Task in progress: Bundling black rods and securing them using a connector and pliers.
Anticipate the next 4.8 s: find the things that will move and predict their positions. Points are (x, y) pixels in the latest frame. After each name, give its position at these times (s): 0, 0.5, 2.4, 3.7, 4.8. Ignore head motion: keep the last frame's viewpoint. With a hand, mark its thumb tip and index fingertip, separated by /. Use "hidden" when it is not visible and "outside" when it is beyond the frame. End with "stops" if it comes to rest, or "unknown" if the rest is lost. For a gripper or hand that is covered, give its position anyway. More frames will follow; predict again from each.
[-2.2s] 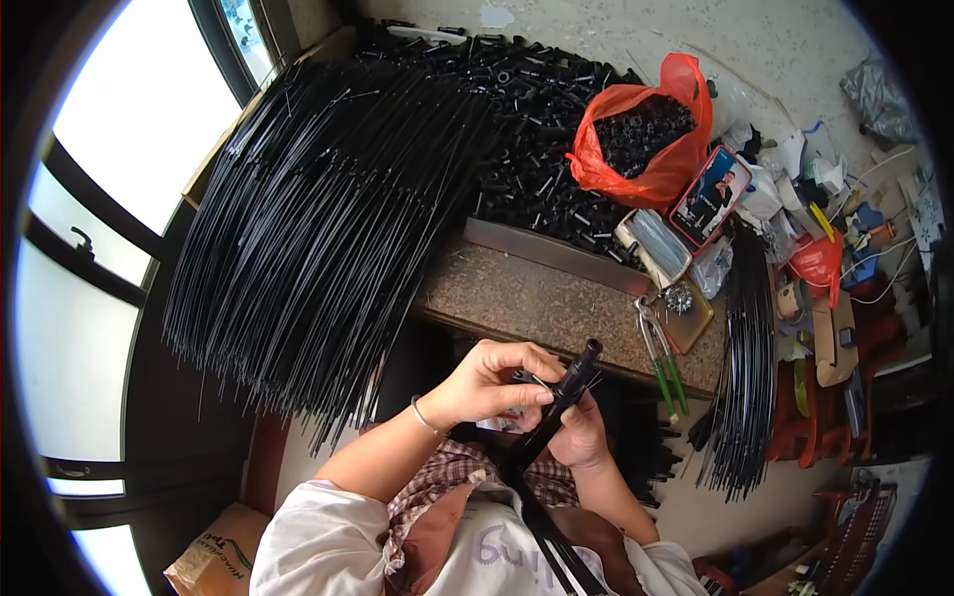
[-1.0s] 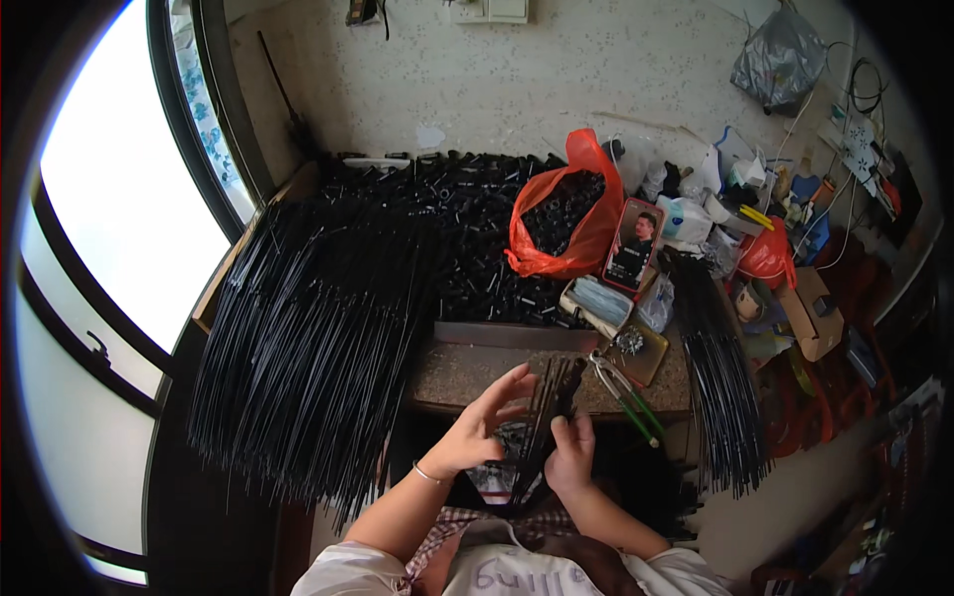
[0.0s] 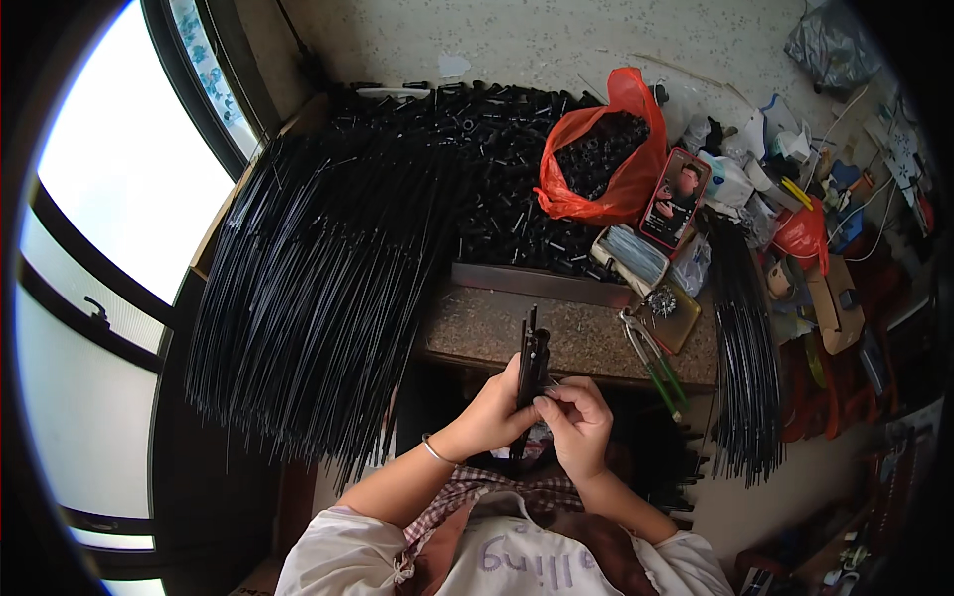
black rod bundle with connector: (529, 380) (530, 359) (524, 317) (471, 312) (450, 337)
green-handled pliers: (651, 359) (651, 359) (575, 415) (564, 396) (589, 371)
left hand: (554, 424)/(556, 381) (558, 396)/(564, 364) (585, 439)/(564, 328) (566, 391)/(538, 334) (498, 409)/(500, 374)
right hand: (545, 417)/(560, 411) (558, 397)/(574, 397) (585, 475)/(590, 430) (573, 449)/(575, 432) (631, 455)/(638, 435)

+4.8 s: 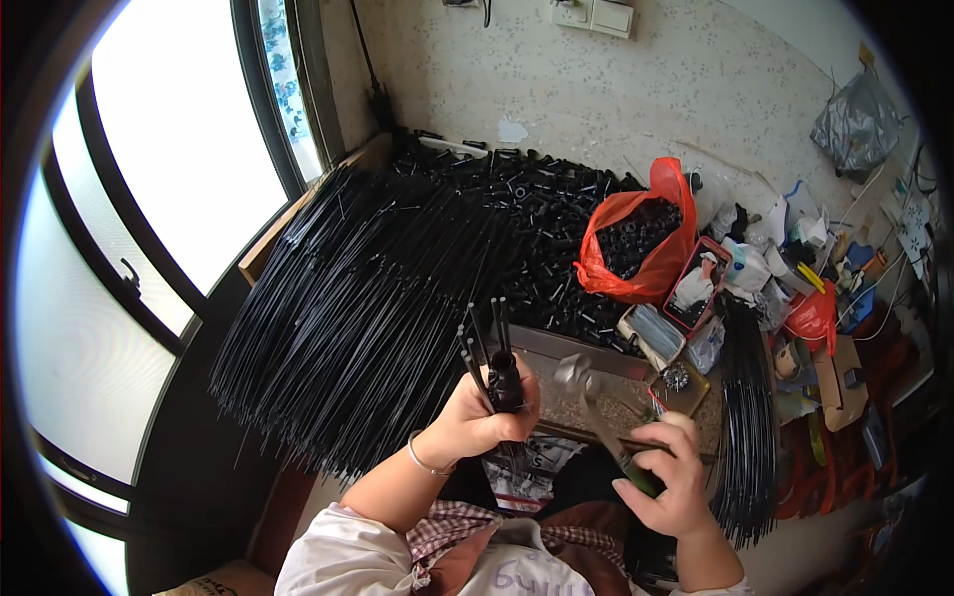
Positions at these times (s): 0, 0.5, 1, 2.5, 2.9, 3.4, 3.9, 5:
black rod bundle with connector: (499, 380) (495, 368) (491, 365) (543, 378) (503, 367) (534, 383) (613, 401) (500, 361)
green-handled pliers: (608, 428) (588, 440) (593, 430) (573, 466) (633, 402) (658, 359) (704, 376) (572, 464)
left hand: (533, 445)/(535, 418) (520, 413)/(523, 402) (547, 413)/(532, 371) (598, 454)/(574, 405) (576, 434)/(556, 383) (586, 446)/(573, 405) (652, 464)/(647, 389) (556, 444)/(562, 347)
right hand: (635, 505)/(644, 488) (644, 500)/(650, 476) (640, 464)/(653, 431) (581, 524)/(561, 502) (615, 456)/(617, 456) (676, 406)/(681, 395) (636, 438)/(651, 425) (594, 526)/(582, 513)

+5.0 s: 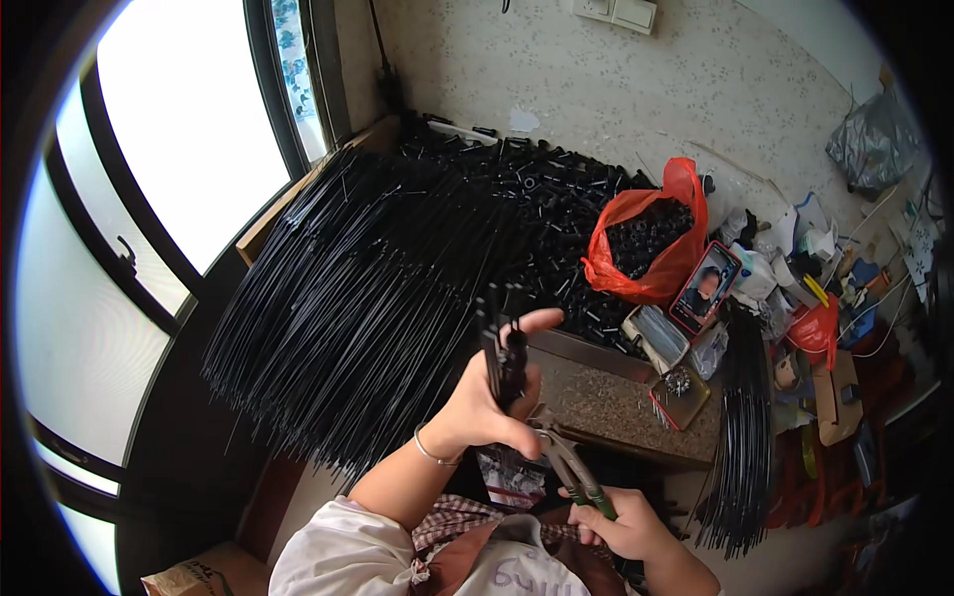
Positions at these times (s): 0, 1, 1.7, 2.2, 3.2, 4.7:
black rod bundle with connector: (504, 358) (523, 381) (524, 384) (561, 401) (615, 437) (574, 437)
green-handled pliers: (571, 465) (583, 461) (634, 407) (658, 404) stops
left hand: (559, 449)/(569, 346) (601, 444)/(582, 393) (568, 432)/(553, 417) (347, 317)/(382, 338) (631, 450)/(615, 442) (584, 414)/(594, 407)
right hand: (589, 529)/(577, 515) (595, 508)/(601, 465) (629, 450)/(648, 440) (649, 467)/(667, 419) (653, 439)/(656, 429) (608, 444)/(603, 433)

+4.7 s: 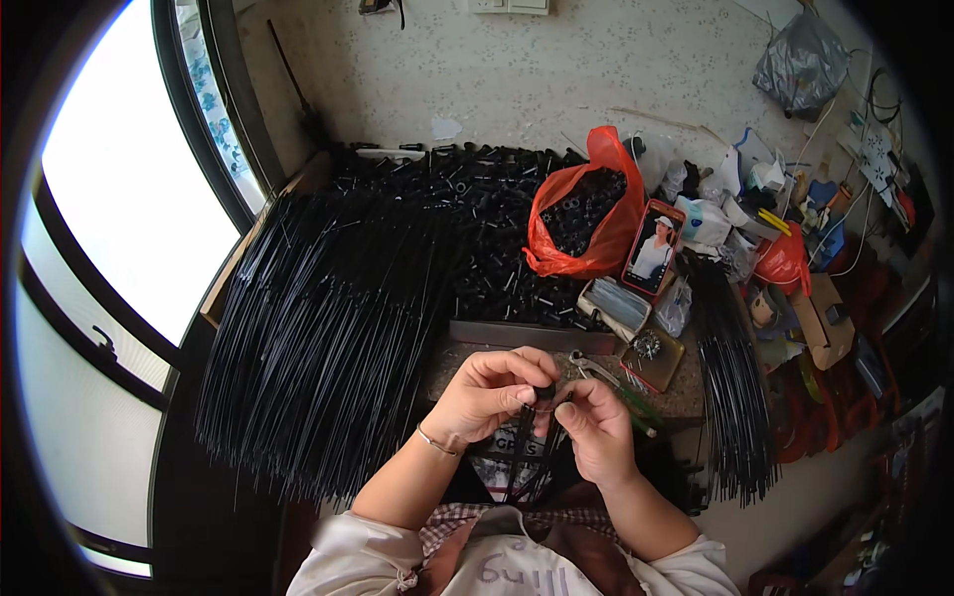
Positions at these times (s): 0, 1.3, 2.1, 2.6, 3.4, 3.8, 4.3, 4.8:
black rod bundle with connector: (537, 425) (587, 391) (551, 416) (540, 402) (496, 378) (470, 383) (475, 375) (488, 372)
green-handled pliers: (614, 389) (614, 389) (614, 389) (614, 389) (590, 398) (561, 414) (563, 418) (574, 404)
left hand: (540, 400)/(549, 391) (590, 406)/(586, 400) (564, 432)/(576, 416) (547, 419)/(560, 422) (502, 361)/(545, 362) (469, 361)/(513, 357) (522, 373)/(531, 359) (564, 419)/(538, 369)
right hand: (572, 424)/(567, 414) (609, 409)/(609, 381) (568, 434)/(586, 396) (569, 430)/(583, 415) (610, 449)/(608, 437) (614, 470)/(627, 458) (594, 451)/(605, 404) (610, 456)/(615, 422)

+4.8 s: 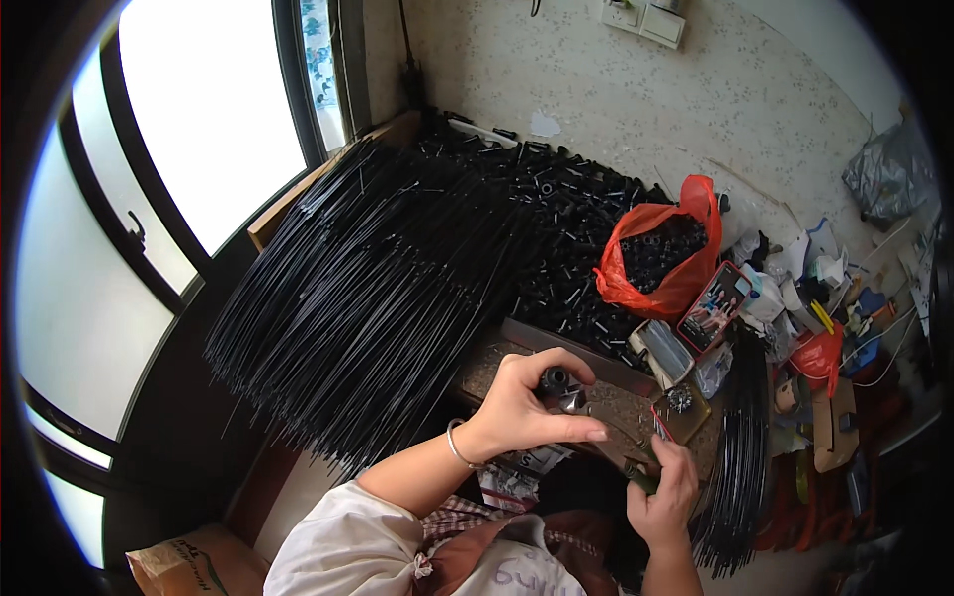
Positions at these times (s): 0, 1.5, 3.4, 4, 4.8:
black rod bundle with connector: (555, 383) (568, 407) (584, 445) (549, 405) (551, 401)
green-handled pliers: (614, 437) (699, 393) (717, 461) (583, 486) (596, 467)
left hand: (615, 452)/(601, 394) (611, 457)/(608, 410) (633, 490)/(629, 418) (600, 464)/(607, 402) (615, 439)/(606, 410)
right hand: (628, 497)/(646, 466) (693, 435)/(705, 430) (608, 479)/(636, 470) (594, 535)/(588, 512) (591, 520)/(602, 478)

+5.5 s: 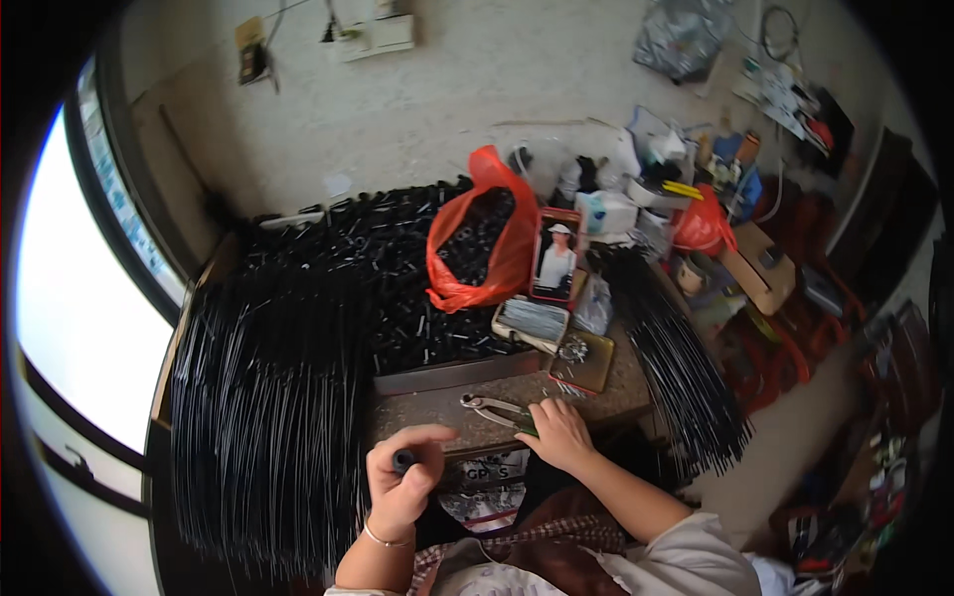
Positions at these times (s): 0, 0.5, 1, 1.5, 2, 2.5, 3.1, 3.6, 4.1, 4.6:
black rod bundle with connector: (404, 462) (520, 422) (662, 349) hidden hidden hidden hidden hidden hidden hidden
handful of loose black rods: hidden hidden hidden hidden hidden (261, 386) (256, 387) (245, 262) (313, 287) (285, 308)
left hand: (435, 489)/(459, 448) (374, 461)/(327, 353) (396, 438)/(361, 407) (367, 442)/(348, 408) (322, 440)/(303, 415) (282, 401)/(273, 397) (284, 399)/(272, 399) (277, 250)/(277, 258) (343, 286)/(352, 295) (317, 309)/(326, 311)
right hand: (532, 448)/(549, 426) (565, 472)/(565, 416) (682, 374)/(691, 352) (513, 395)/(507, 379) (488, 390)/(494, 374) (507, 407)/(506, 396) (540, 433)/(532, 415) (539, 431)/(534, 414) (516, 409)/(514, 377) (472, 372)/(462, 356)

